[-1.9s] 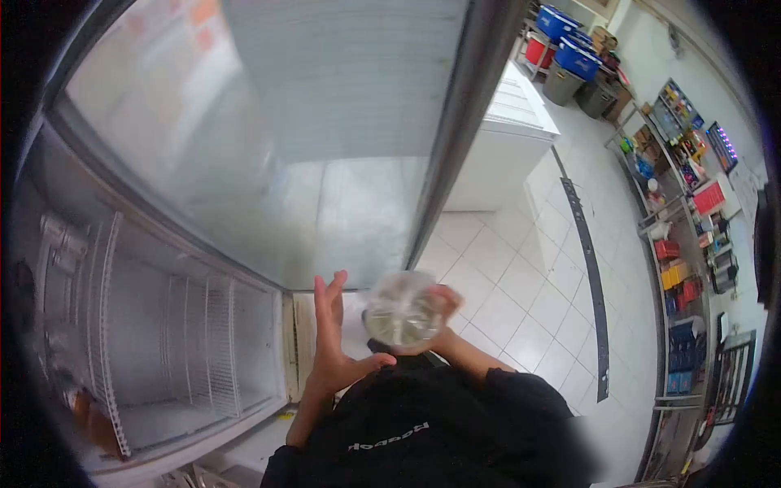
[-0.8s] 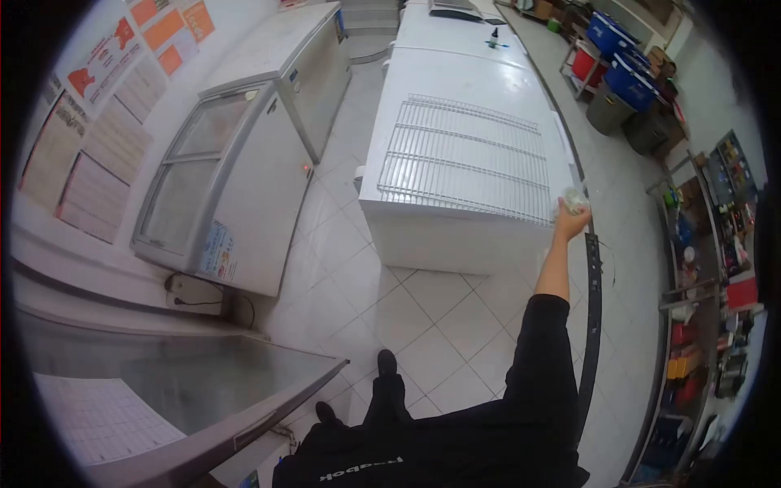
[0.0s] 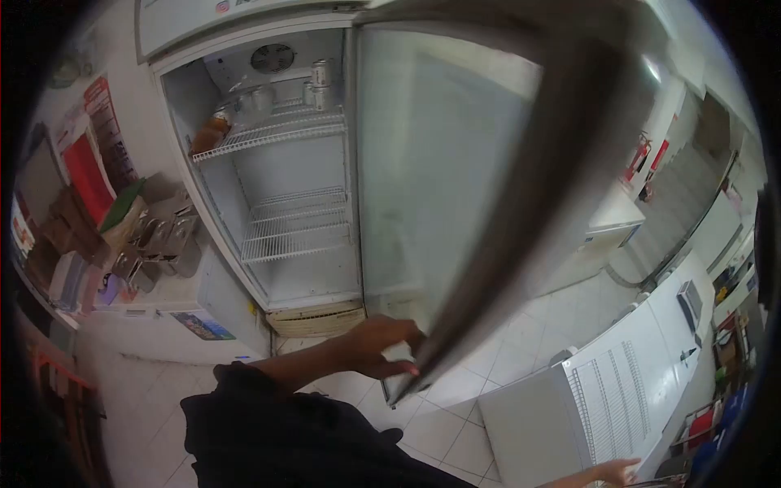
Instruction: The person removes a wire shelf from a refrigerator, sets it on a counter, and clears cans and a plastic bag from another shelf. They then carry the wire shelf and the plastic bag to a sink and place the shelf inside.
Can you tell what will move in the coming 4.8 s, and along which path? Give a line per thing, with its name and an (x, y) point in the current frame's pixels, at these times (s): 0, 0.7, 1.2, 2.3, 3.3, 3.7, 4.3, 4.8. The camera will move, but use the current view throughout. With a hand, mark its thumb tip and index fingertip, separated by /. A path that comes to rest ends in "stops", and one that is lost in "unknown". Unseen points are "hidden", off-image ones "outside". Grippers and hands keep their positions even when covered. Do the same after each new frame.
glass refrigerator door: (458, 201) (447, 206) (448, 152) stops
left hand: (414, 373)/(417, 342) (65, 272)/(67, 258) (121, 170)/(127, 159) (223, 118)/(224, 107) (227, 121)/(229, 118) (234, 108)/(227, 96) (234, 106)/(230, 95) (237, 109)/(235, 102)
right hand: (635, 459)/(638, 479) (259, 202)/(271, 193) (253, 118)/(248, 102) (260, 107)/(267, 106) (253, 114)/(244, 96) (279, 73)/(276, 59) (309, 74)/(325, 60) (299, 67)/(320, 57)

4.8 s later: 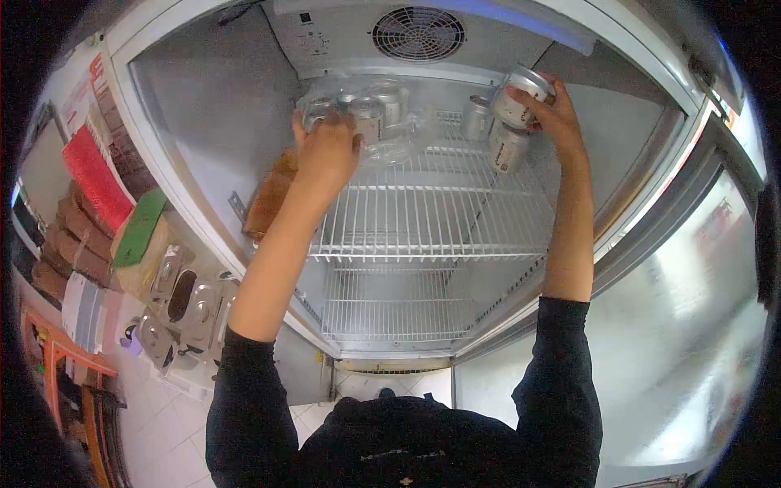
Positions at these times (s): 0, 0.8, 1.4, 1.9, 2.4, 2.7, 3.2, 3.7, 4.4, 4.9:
clear plastic bag of cans: (360, 118) (370, 122) (359, 123) (337, 124) (360, 125) (367, 127) (367, 126) (357, 128) (343, 119) (338, 117)
silver can with blue label: (476, 117) (476, 117) (469, 118) (458, 123) (458, 198) (478, 220) (489, 221) (518, 180) (521, 171) (521, 171)
left hand: (354, 139)/(347, 120) (366, 152)/(358, 145) (367, 158)/(359, 153) (357, 159)/(350, 156) (365, 162)/(357, 156) (368, 161)/(359, 159) (368, 163)/(359, 158) (386, 163)/(358, 160) (333, 124)/(328, 103) (316, 123)/(305, 97)
right hand: (515, 94)/(540, 81) (507, 107)/(544, 88) (471, 105)/(464, 84) (464, 123)/(453, 105) (480, 211)/(442, 163) (495, 231)/(458, 184) (508, 234)/(472, 186) (519, 189)/(522, 151) (389, 109)/(387, 88) (349, 90)/(358, 70)

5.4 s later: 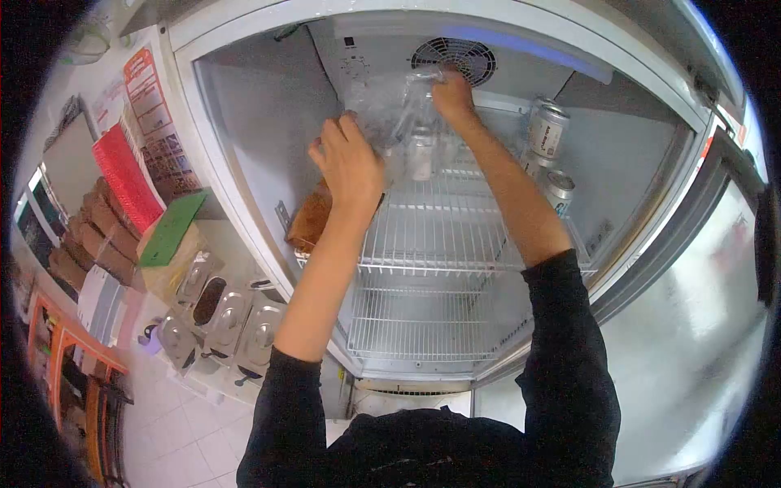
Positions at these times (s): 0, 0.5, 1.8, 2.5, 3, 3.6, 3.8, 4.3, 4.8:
clear plastic bag of cans: (403, 140) (437, 152) (500, 233) (274, 487) outside hidden hidden hidden hidden
left hand: (362, 147)/(351, 117) (333, 122)/(325, 101) unknown
right hand: (435, 82)/(438, 67) (478, 79)/(475, 75) outside (261, 384)/(285, 375) outside unknown

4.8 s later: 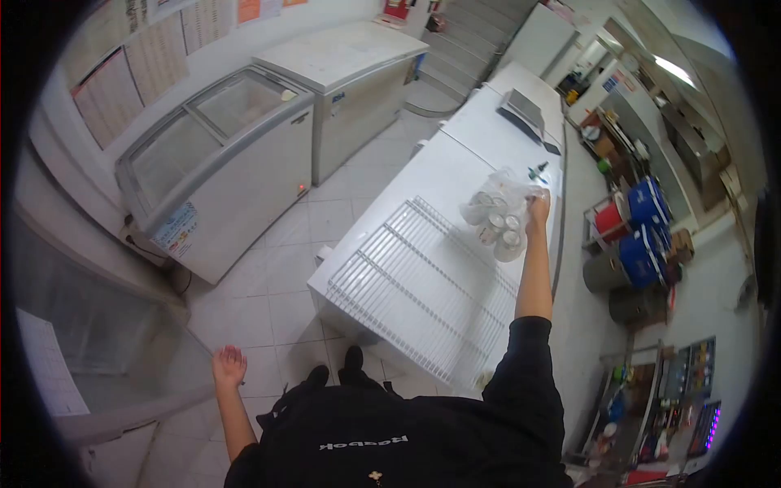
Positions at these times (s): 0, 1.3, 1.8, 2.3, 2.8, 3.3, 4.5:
glass refrigerator door: (98, 342) (55, 305) (79, 218) stops
clear plastic bag of cans: (500, 217) outside hidden hidden hidden hidden hidden
left hand: (220, 345)/(225, 346) (176, 479)/(184, 472) (103, 421)/(112, 413) unknown
right hand: (536, 190)/(533, 190) outside (81, 421)/(77, 415) unknown

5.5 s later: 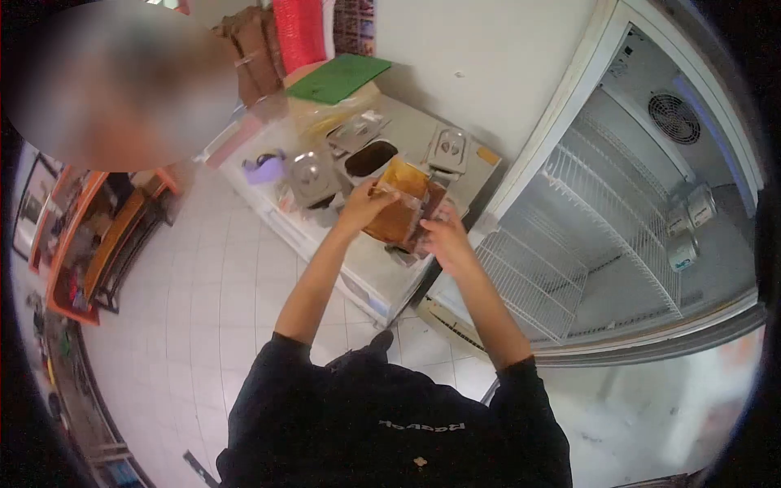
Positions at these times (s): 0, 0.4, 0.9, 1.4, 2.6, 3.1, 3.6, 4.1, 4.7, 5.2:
orange-brown food packet: (403, 205) (398, 187) stops
silver can with blue label: (683, 253) (683, 253) (687, 255) (668, 239) (602, 293) (329, 251) (339, 232) (339, 232) hidden hidden
silver can with white label: (699, 209) (699, 209) (699, 209) (699, 209) (701, 216) (698, 265) (523, 241) (340, 248) (363, 269) (365, 261)
silver can with white label: (679, 222) (679, 222) (679, 222) (679, 222) (678, 232) (677, 280) (456, 285) (325, 272) (334, 223) (337, 224)
left hand: (397, 197)/(389, 188) (398, 166)/(389, 149) (539, 250)/(557, 239) (671, 246)/(670, 217) (587, 322)/(600, 256) (345, 259)/(326, 239) (343, 252)/(320, 229) (333, 292)/(325, 259) (349, 235)/(325, 213) (357, 238)/(327, 216)
right hand: (424, 223)/(434, 208) (424, 209)/(431, 200) (681, 243)/(700, 238) (690, 232)/(694, 239) (691, 220)/(702, 230) (700, 263)/(693, 261) (478, 273)/(490, 253) (316, 272)/(344, 237) (353, 283)/(370, 256) (365, 275)/(377, 257)

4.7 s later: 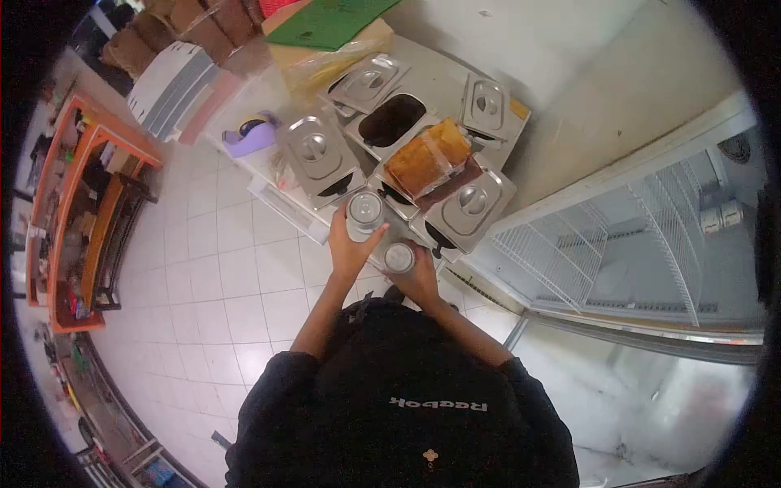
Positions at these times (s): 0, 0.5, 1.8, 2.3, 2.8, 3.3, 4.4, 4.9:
silver can with white label: (731, 215) (731, 215) (728, 211) (728, 252) (482, 262) (478, 240) (398, 232) (364, 222)
silver can with white label: (710, 221) (710, 221) (706, 220) (689, 276) (437, 295) (400, 256) (388, 257) (379, 243)
left hand: (384, 226)/(350, 200) (390, 224)/(349, 196) (376, 277)/(334, 264) (480, 276)/(455, 226) (452, 326)/(444, 263) (405, 273)/(387, 235) (403, 271)/(388, 240) (401, 266)/(366, 250)
right hand: (389, 275)/(407, 242) (402, 263)/(414, 241) (717, 206)/(731, 222) (715, 263)/(703, 244) (441, 310)/(454, 261) (441, 265)/(468, 223) (397, 269)/(419, 202) (712, 233)/(732, 242)

